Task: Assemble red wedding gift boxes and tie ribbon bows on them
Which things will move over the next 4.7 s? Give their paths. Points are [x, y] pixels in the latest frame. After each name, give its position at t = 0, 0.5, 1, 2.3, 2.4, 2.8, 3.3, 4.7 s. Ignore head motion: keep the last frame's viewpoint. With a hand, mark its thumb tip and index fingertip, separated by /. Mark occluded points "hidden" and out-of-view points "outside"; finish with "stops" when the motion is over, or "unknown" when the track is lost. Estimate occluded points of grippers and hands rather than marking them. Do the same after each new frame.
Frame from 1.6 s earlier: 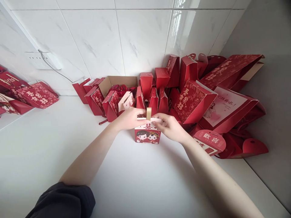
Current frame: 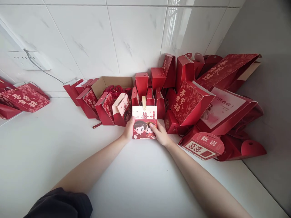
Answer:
cartoon couple gift box with gold handle: [145, 124] [142, 134] [147, 138] [147, 137] [145, 139] [147, 141] [148, 143] [147, 131]
left hand: [134, 115]/[144, 115] [141, 119]/[141, 119] [147, 125]/[139, 131] [149, 125]/[146, 125] [150, 124]/[145, 124] [149, 124]/[146, 125] [147, 121]/[139, 129] [144, 121]/[144, 123]
right hand: [151, 124]/[148, 120] [150, 126]/[150, 118] [152, 128]/[151, 126] [150, 123]/[153, 126] [150, 122]/[153, 125] [150, 123]/[153, 126] [150, 124]/[151, 127] [153, 119]/[150, 121]

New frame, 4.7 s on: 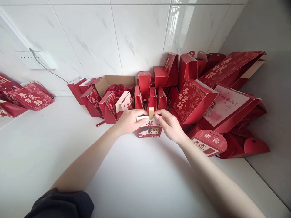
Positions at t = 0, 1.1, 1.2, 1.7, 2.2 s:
cartoon couple gift box with gold handle: [150, 128] [150, 134] [151, 135] [149, 126] [144, 148]
left hand: [147, 118]/[147, 120] [154, 124]/[154, 122] [155, 124]/[154, 124] [147, 123]/[147, 117] [141, 111]/[142, 109]
right hand: [156, 116]/[153, 118] [153, 121]/[150, 120] [153, 121]/[150, 120] [156, 120]/[155, 116] [157, 124]/[156, 136]

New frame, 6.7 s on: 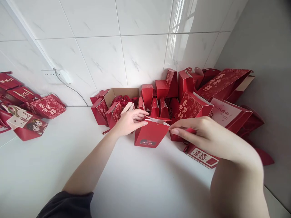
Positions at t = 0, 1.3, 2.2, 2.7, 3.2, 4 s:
plain red gift box: [151, 133] [159, 126] [154, 136] [154, 132] [153, 130] [153, 128]
bunch of crimson ribbons: [122, 100] [122, 100] [122, 100] [122, 100] [122, 100] [121, 88]
left hand: [149, 124]/[149, 117] [137, 127]/[151, 120] [152, 122]/[151, 123] [119, 89]/[118, 89] [124, 109]/[125, 103] [116, 85]/[115, 83]

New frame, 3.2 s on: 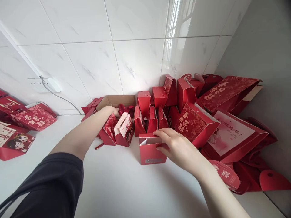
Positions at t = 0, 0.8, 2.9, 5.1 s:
plain red gift box: [152, 150] [151, 147] [151, 144] [151, 145]
bunch of crimson ribbons: [124, 110] [115, 99] [124, 106] [116, 103]
left hand: [121, 119]/[122, 112] [111, 93]/[110, 91] [117, 111]/[118, 107] [115, 100]/[118, 100]

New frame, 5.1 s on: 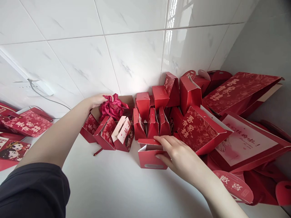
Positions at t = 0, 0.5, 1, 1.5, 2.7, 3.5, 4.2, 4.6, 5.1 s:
bunch of crimson ribbons: [113, 107] [114, 112] [120, 113] [121, 114] [115, 114] [118, 114] [115, 113] [113, 112] [112, 113]
dark red handle strap: hidden hidden hidden hidden hidden hidden hidden [120, 99] [116, 76]
left hand: [111, 102]/[115, 102] [114, 110]/[115, 110] [115, 110]/[119, 108] [118, 112]/[120, 113] [119, 111]/[122, 109] [117, 106]/[119, 106] unknown

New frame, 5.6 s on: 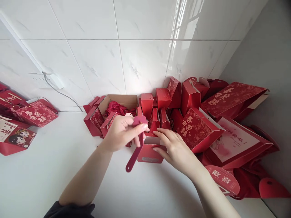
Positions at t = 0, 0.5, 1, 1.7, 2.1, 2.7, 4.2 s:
dark red handle strap: [138, 144] [159, 195] [156, 174] [159, 175] [157, 176] [155, 175] [161, 175]
left hand: [148, 126]/[148, 133] [173, 179]/[155, 188] [158, 161]/[155, 173] [160, 164]/[157, 172] [159, 164]/[154, 172] [158, 164]/[153, 174] [160, 167]/[158, 170]
right hand: [158, 147]/[154, 133] [174, 169]/[171, 175] [164, 169]/[161, 166] [164, 169]/[161, 168] [162, 169]/[161, 170] [163, 171]/[159, 172] [165, 170]/[162, 169]

